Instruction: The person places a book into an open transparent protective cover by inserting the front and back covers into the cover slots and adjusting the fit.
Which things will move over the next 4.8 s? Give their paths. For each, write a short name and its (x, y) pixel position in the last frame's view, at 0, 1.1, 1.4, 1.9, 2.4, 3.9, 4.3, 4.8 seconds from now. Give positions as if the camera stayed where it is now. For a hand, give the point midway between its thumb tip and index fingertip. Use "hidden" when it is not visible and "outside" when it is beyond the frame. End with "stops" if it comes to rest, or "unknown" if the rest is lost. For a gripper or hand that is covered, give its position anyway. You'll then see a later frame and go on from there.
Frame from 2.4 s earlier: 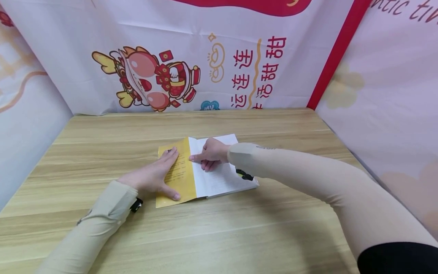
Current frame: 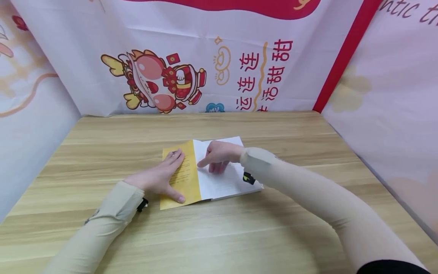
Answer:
right hand: (201, 166) (245, 158) (243, 160) (241, 158) (234, 153) (220, 150) (219, 156) (211, 147)

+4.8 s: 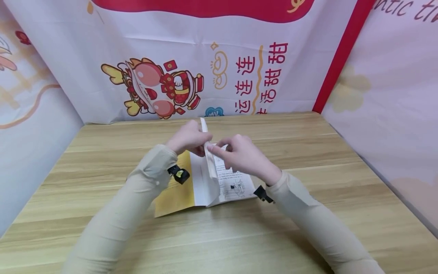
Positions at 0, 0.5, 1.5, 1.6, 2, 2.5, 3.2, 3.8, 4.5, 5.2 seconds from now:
yellow paperback book: (207, 174) (205, 174) (205, 174) (205, 174) (214, 169) (215, 171) (215, 171) (222, 171) stops
left hand: (206, 142) (190, 144) (180, 148) (179, 148) (176, 133) (216, 155) (219, 166) (189, 168) (183, 174) (187, 168)
right hand: (208, 152) (233, 143) (228, 148) (227, 147) (226, 140) (217, 146) (214, 146) (226, 154) (240, 153) (237, 154)

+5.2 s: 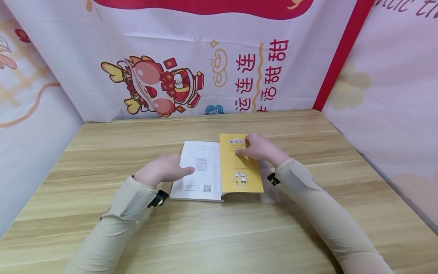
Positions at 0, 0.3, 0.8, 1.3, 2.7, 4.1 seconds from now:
transparent plastic book cover: (270, 186) (270, 186) (270, 186) (270, 186) (270, 186) (266, 175)
left hand: (187, 165) (200, 155) (227, 146) (242, 157) (236, 157) (234, 164)
right hand: (237, 152) (237, 151) (241, 146) (244, 146) (240, 143) (243, 170)

